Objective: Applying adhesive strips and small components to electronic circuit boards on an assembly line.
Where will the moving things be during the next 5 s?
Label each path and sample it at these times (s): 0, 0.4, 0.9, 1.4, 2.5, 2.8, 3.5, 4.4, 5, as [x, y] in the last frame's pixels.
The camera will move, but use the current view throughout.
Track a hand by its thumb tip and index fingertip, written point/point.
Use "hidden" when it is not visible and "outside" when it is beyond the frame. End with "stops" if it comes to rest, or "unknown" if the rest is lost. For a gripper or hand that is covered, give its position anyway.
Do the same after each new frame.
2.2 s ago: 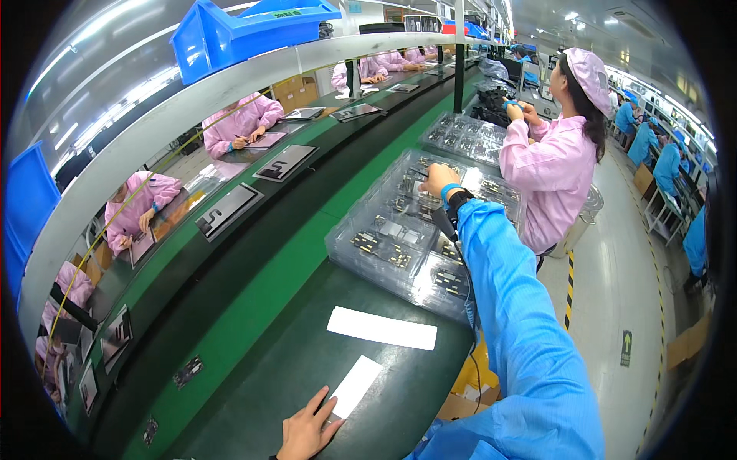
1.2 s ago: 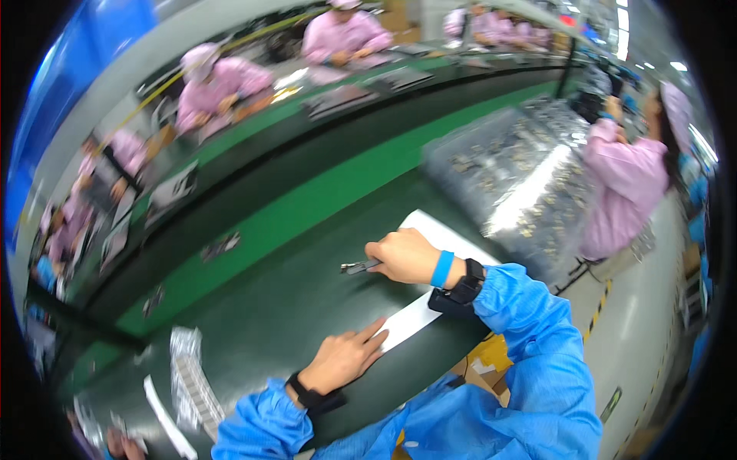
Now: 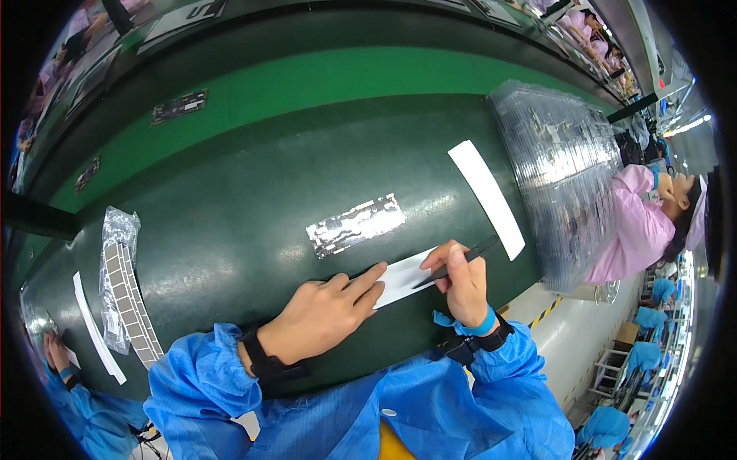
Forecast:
black circuit board: [355, 225] [355, 225] [355, 225] [355, 225] [374, 218] [375, 218] [354, 223] [354, 223] [377, 213]
black tweezers: [458, 261] [448, 273] [431, 287] [427, 289] [432, 182] [432, 182] [427, 273] [445, 188] [437, 192]
left hand: [364, 310]/[375, 287] [357, 314]/[371, 291] [355, 335]/[370, 301] [356, 335]/[372, 299] [363, 245]/[378, 219] [362, 244]/[380, 215] [341, 290]/[364, 266] [358, 280]/[367, 263] [354, 242]/[375, 224]
right hand: [453, 251]/[426, 266] [419, 272]/[421, 274] [405, 288]/[409, 284] [402, 293]/[405, 285] [410, 195]/[408, 185] [408, 195]/[407, 187] [407, 278]/[410, 279] [424, 197]/[425, 197] [415, 200]/[416, 200]

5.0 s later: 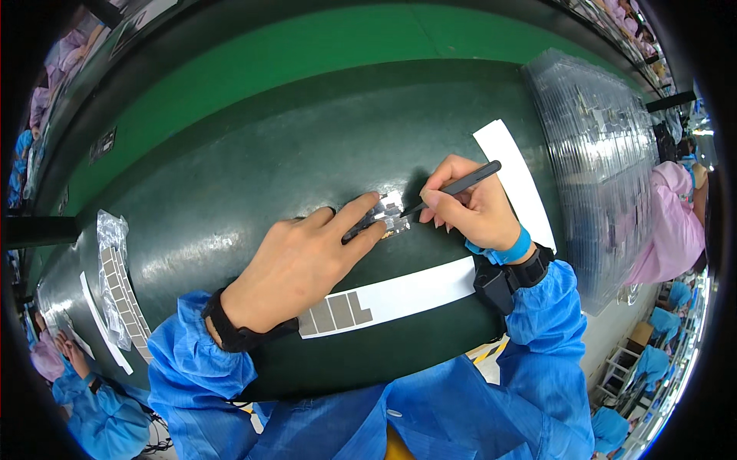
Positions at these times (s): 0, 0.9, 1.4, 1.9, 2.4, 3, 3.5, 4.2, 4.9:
black circuit board: [371, 219] [346, 187] [137, 120] stops
black tweezers: [455, 187] [464, 174] [490, 165] [659, 210] hidden hidden hidden hidden [534, 271]
black circuit board: hidden hidden hidden hidden [633, 196] [635, 187] [657, 190] [296, 199] [352, 248]
black circuit board: hidden hidden hidden hidden [635, 195] [637, 185] [657, 188] [289, 187] [298, 191]
left hand: [348, 246]/[374, 225] [299, 217]/[329, 172] [295, 150]/[322, 104] [319, 210]/[333, 189] [317, 213]/[329, 194] [312, 215]/[323, 197] [338, 204]/[348, 187] [374, 324]/[394, 298] [376, 329]/[388, 293]
right hand: [426, 196]/[428, 196] [440, 175]/[441, 178] [470, 166]/[466, 180] [657, 216]/[656, 210] [629, 212]/[636, 207] [632, 198]/[638, 200] [652, 201]/[659, 191] [335, 205]/[313, 169] [501, 252]/[465, 223]

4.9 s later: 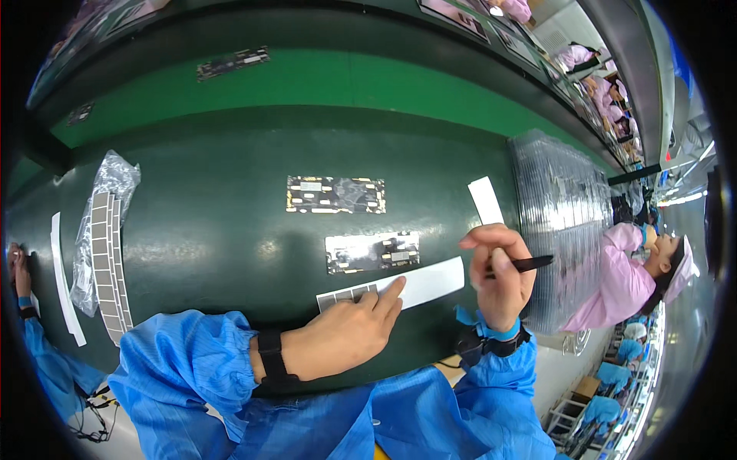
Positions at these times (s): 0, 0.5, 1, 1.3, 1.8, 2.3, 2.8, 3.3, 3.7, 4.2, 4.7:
black tweezers: [518, 266] [448, 282] [436, 296] [442, 291] [461, 227] [456, 230] [470, 233] [483, 235] [449, 294] [438, 297] [470, 239]
black circuit board: [372, 252] [372, 252] [372, 252] [372, 252] [392, 248] [390, 251] [388, 251] [373, 248] [369, 253] stops
left hand: [372, 331]/[388, 299] [349, 342]/[371, 303] [351, 339]/[377, 309] [352, 339]/[378, 308] [372, 274]/[394, 252] [367, 273]/[392, 254] [370, 269]/[399, 247] [368, 282]/[396, 256] [348, 328]/[374, 309] [355, 327]/[381, 304] [359, 315]/[384, 294]
right hand: [496, 254]/[474, 233] [425, 278]/[418, 282] [406, 296]/[408, 296] [415, 293]/[413, 290] [435, 226]/[433, 223] [428, 230]/[426, 229] unknown

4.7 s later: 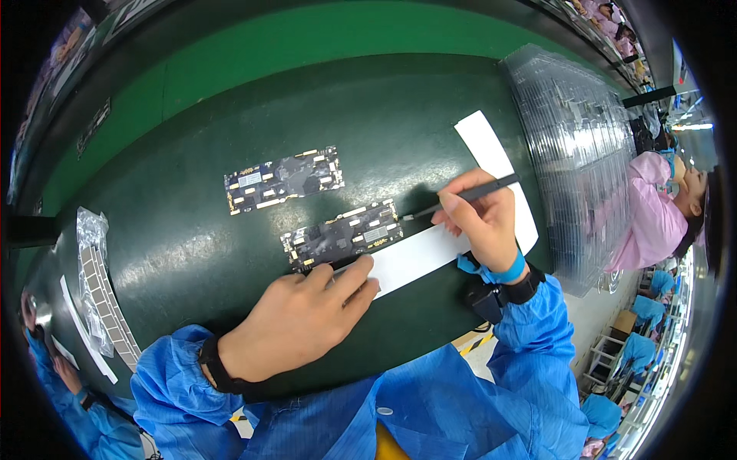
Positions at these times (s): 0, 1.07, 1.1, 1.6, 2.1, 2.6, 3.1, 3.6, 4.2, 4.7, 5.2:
black tweezers: [466, 195] [452, 202] [452, 202] [449, 203] [466, 190] [457, 200] [454, 192] [452, 245] [423, 272] [419, 314] [414, 327]
black circuit board: [342, 235] [357, 228] [357, 229] [358, 229] [350, 229] [285, 156] [195, 72] stops
left hand: [343, 308]/[367, 281] [343, 264]/[374, 236] [343, 264]/[374, 236] [348, 259]/[383, 230] [327, 262]/[357, 229] [263, 182]/[282, 145] [254, 170]/[267, 135] [316, 294]/[340, 260] [329, 315]/[352, 285] stops
right hand: [444, 201]/[442, 196] [424, 212]/[423, 208] [424, 212]/[422, 208] [425, 211]/[425, 208] [442, 192]/[443, 194] [438, 202]/[439, 205] [432, 195]/[436, 197] [430, 245]/[429, 245] [397, 277]/[392, 270] [417, 304]/[400, 304] [414, 314]/[396, 324]

